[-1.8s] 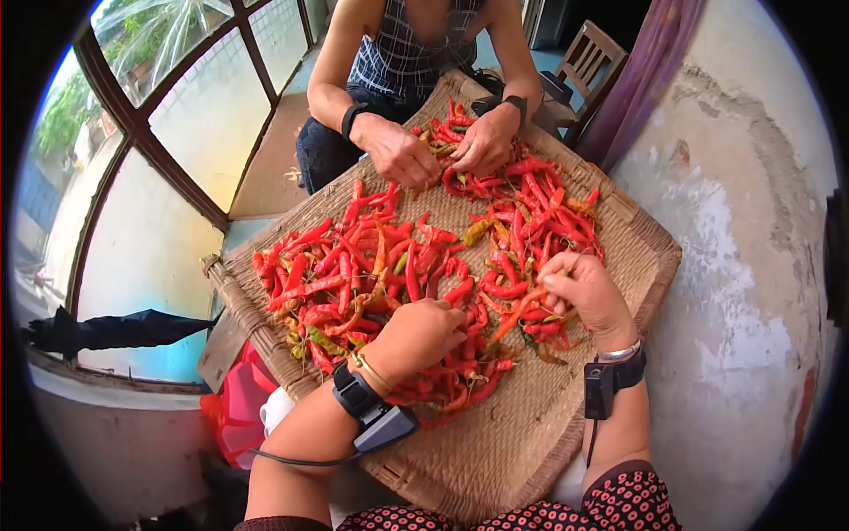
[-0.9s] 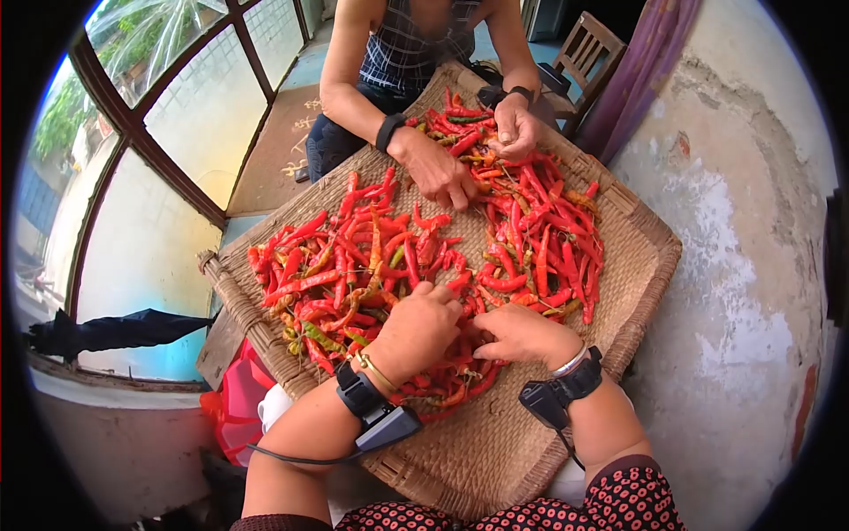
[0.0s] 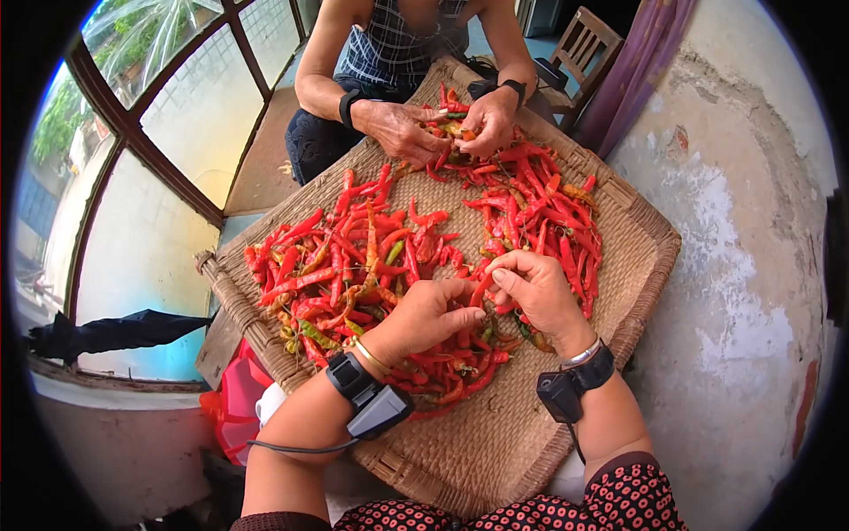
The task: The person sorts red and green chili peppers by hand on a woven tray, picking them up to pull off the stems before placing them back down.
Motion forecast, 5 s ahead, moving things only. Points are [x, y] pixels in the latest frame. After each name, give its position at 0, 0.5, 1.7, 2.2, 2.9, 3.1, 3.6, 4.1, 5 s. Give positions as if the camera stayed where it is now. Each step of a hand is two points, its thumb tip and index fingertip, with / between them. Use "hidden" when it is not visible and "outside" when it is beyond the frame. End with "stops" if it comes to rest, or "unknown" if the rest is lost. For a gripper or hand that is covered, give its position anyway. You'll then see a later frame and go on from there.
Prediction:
long red chili pepper: hidden hidden [457, 290] [511, 250] hidden hidden hidden hidden hidden
red chili pepper: hidden hidden hidden hidden hidden [470, 287] [488, 272] hidden hidden
left hand: [480, 310]/[481, 302] [475, 316]/[473, 320] [468, 303]/[461, 281] [456, 308]/[445, 301] [446, 316]/[446, 302] [450, 318]/[452, 304] [456, 309]/[463, 295] [458, 324]/[459, 311] [453, 307]/[458, 292]
right hand: [494, 269]/[486, 271] [498, 282]/[494, 282] [470, 297]/[465, 288] [549, 234]/[540, 231] [494, 284]/[494, 261] [491, 300]/[489, 272] [503, 271]/[512, 256] [523, 263]/[519, 260] [485, 310]/[476, 304]

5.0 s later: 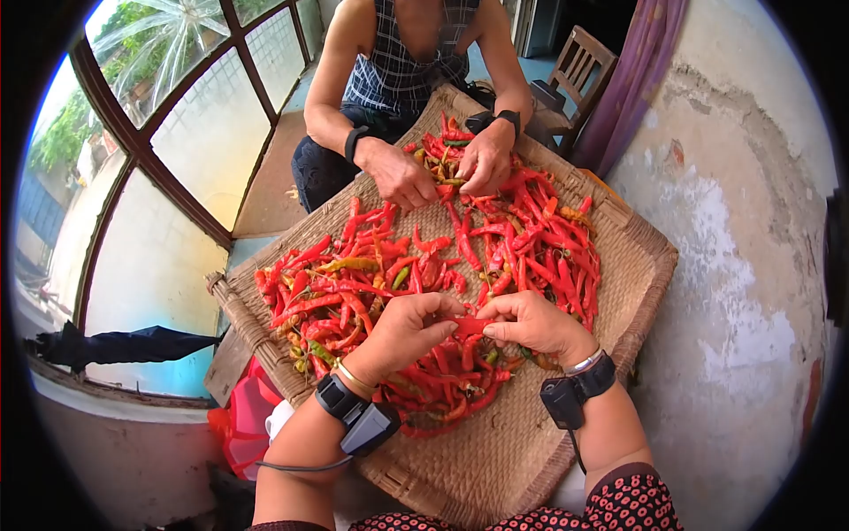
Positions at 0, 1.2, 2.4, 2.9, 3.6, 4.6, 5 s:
curved orange-red chili pepper: hidden hidden [470, 305] [459, 287] hidden hidden hidden
left hand: [454, 327]/[459, 314] [446, 374]/[451, 355] [463, 329]/[462, 311] [461, 312]/[460, 319] [454, 351]/[450, 340] [453, 342]/[449, 331] [452, 340]/[454, 326]
right hand: [484, 330]/[476, 324] [484, 321]/[494, 315] [475, 315]/[462, 299] [485, 299]/[478, 270] [521, 256]/[529, 221] [476, 333]/[478, 320] [473, 329]/[475, 317]

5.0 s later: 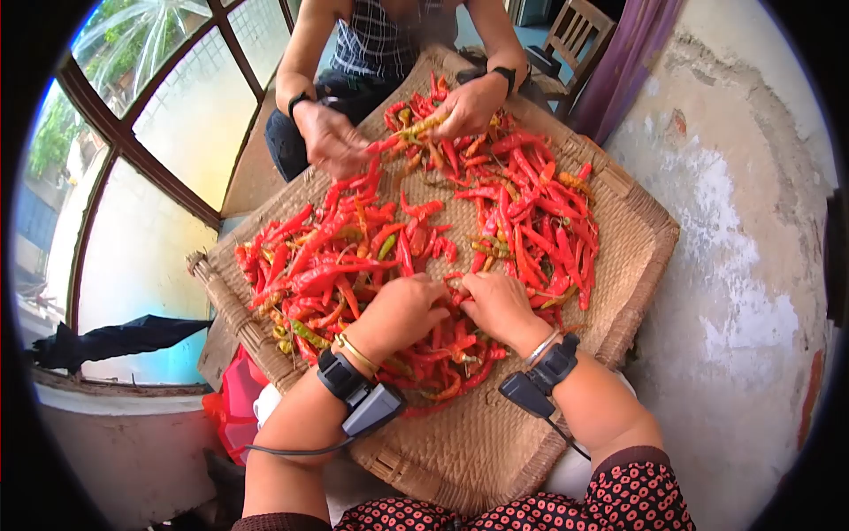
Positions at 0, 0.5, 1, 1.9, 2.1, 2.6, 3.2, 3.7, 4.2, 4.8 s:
long orange chili pepper: hidden hidden hidden [449, 288] [465, 251] [449, 205] [449, 205] [449, 205] [449, 205] hidden
red chili pepper: hidden hidden hidden hidden hidden hidden hidden [453, 285] [485, 279] hidden
left hand: [442, 314]/[444, 299] [455, 317]/[461, 297] [451, 294]/[446, 286] [448, 304]/[435, 293] [435, 298]/[417, 293] [457, 334]/[458, 306] [464, 328]/[464, 319] [440, 272]/[442, 267] [446, 288]/[447, 275] [448, 290]/[451, 275]
right hand: [466, 301]/[467, 289] [479, 289]/[476, 279] [488, 300]/[478, 293] [475, 278]/[473, 286] [507, 245]/[493, 253] [462, 297]/[447, 281] [463, 299]/[462, 292] [467, 294]/[462, 277] [500, 251]/[497, 227] [484, 256]/[478, 224]

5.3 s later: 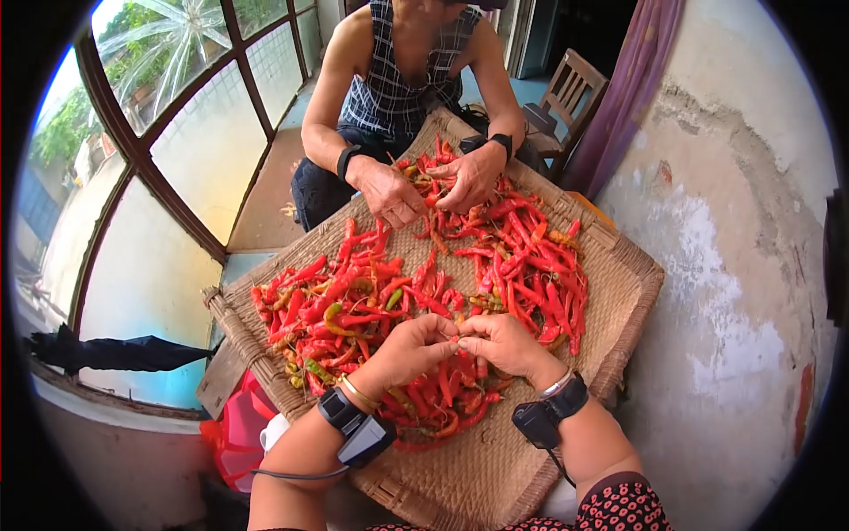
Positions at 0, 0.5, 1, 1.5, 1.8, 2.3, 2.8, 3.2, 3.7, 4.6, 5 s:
small yellow-orange chili pepper: [457, 332] [457, 332] [457, 332] [457, 332] [457, 332] [457, 332] [455, 324] [470, 329] [449, 271] stops
red chili pepper: hidden hidden hidden [467, 358] [471, 332] [496, 289] hidden hidden hidden hidden hidden
left hand: [457, 342]/[456, 339] [456, 364]/[458, 359] [447, 331]/[449, 322] [447, 378]/[447, 356] [452, 369]/[445, 348] [447, 359]/[438, 353] [449, 362]/[449, 345] [449, 344]/[453, 327] [416, 327]/[426, 306] [446, 332]/[444, 323] [423, 393]/[416, 373]
right hand: [460, 343]/[454, 341] [502, 285]/[507, 266] [467, 350]/[471, 349] [465, 340]/[475, 333] [472, 331]/[474, 329] [505, 285]/[495, 285] [459, 344]/[454, 327] [475, 330]/[468, 320] [471, 330]/[467, 314] [474, 326]/[472, 323] [473, 323]/[470, 301]

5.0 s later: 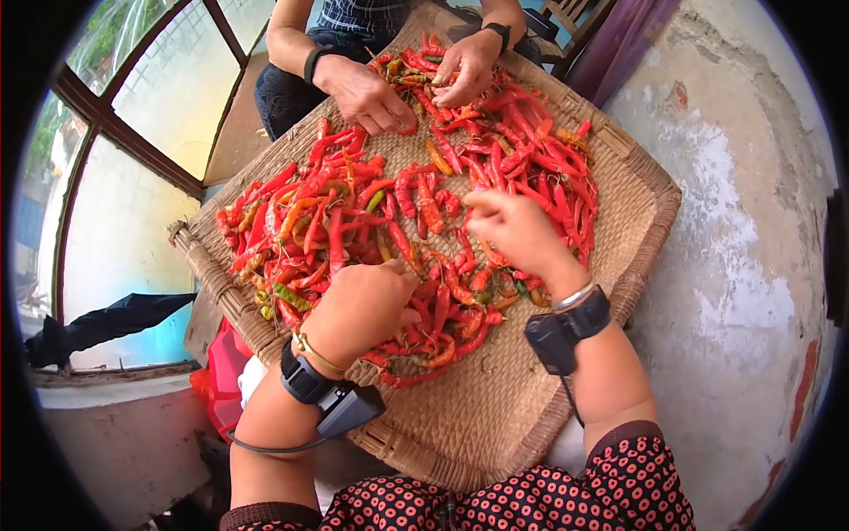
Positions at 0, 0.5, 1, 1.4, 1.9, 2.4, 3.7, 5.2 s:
plump red chili pepper: hidden hidden hidden [440, 228] [457, 140] hidden hidden hidden
left hand: [411, 316]/[402, 291] [404, 298]/[398, 291] [423, 295]/[433, 286] [410, 219]/[426, 213] [427, 289]/[425, 267] [441, 264]/[439, 252] [420, 238]/[409, 229] [431, 294]/[427, 278]
right hand: [470, 228]/[465, 202] [457, 265]/[453, 240] [504, 211]/[483, 183] [444, 256]/[434, 234] [507, 180]/[513, 148] [455, 257]/[450, 247] [464, 243]/[476, 235] [470, 262]/[476, 246]

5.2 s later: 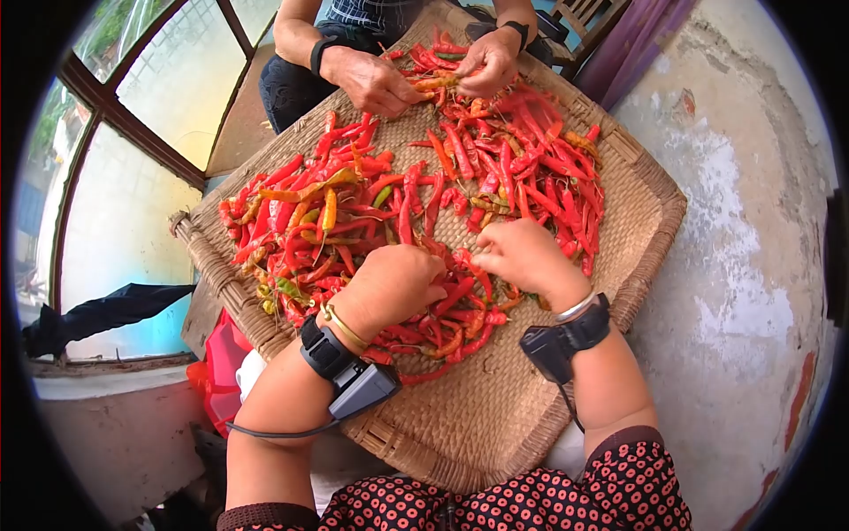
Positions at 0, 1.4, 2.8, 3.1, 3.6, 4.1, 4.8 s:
thin red chili pepper: hidden [466, 256] [481, 243] hidden hidden hidden hidden
wrinkled red chili pepper: hidden hidden hidden hidden hidden [459, 275] [492, 270]
left hand: [437, 293]/[434, 277] [442, 294]/[457, 257] [450, 293]/[456, 273] [444, 294]/[450, 274] [434, 304]/[443, 283] [438, 304]/[433, 278] [442, 299]/[437, 288]
right hand: [477, 262]/[483, 246] [478, 258]/[472, 240] [489, 226]/[493, 229] [521, 179]/[518, 175] [477, 280]/[464, 260] [474, 285]/[466, 267] [514, 255]/[513, 250]

